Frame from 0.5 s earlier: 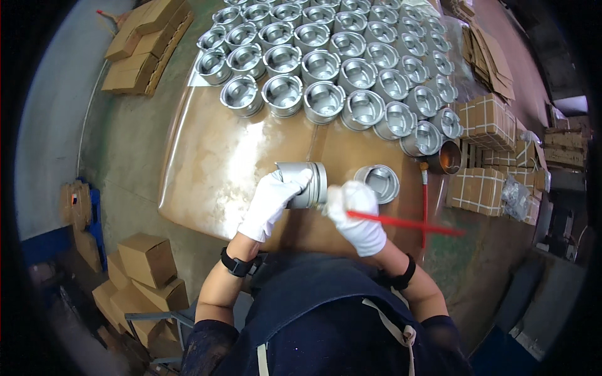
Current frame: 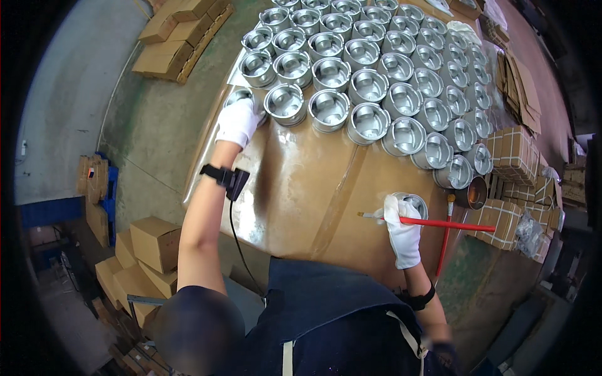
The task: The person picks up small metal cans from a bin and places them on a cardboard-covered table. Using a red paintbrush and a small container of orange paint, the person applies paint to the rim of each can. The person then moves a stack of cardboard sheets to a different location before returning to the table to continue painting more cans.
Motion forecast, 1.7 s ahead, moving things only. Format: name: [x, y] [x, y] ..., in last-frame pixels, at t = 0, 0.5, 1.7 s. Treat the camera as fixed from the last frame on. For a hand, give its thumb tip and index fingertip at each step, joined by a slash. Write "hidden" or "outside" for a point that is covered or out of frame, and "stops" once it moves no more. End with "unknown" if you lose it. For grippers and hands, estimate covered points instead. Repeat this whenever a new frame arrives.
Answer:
silver metal piston-like can: [244, 104] [256, 100] [256, 100]
silver metal piston-like can: [410, 209] [410, 209] [378, 191]
thin red paintbrush: [429, 223] [496, 231] [462, 216]
left hand: [261, 112]/[252, 112] [395, 230]/[400, 226] [352, 172]/[368, 168]
right hand: [389, 199]/[381, 218] [491, 200]/[477, 200] [439, 182]/[417, 194]

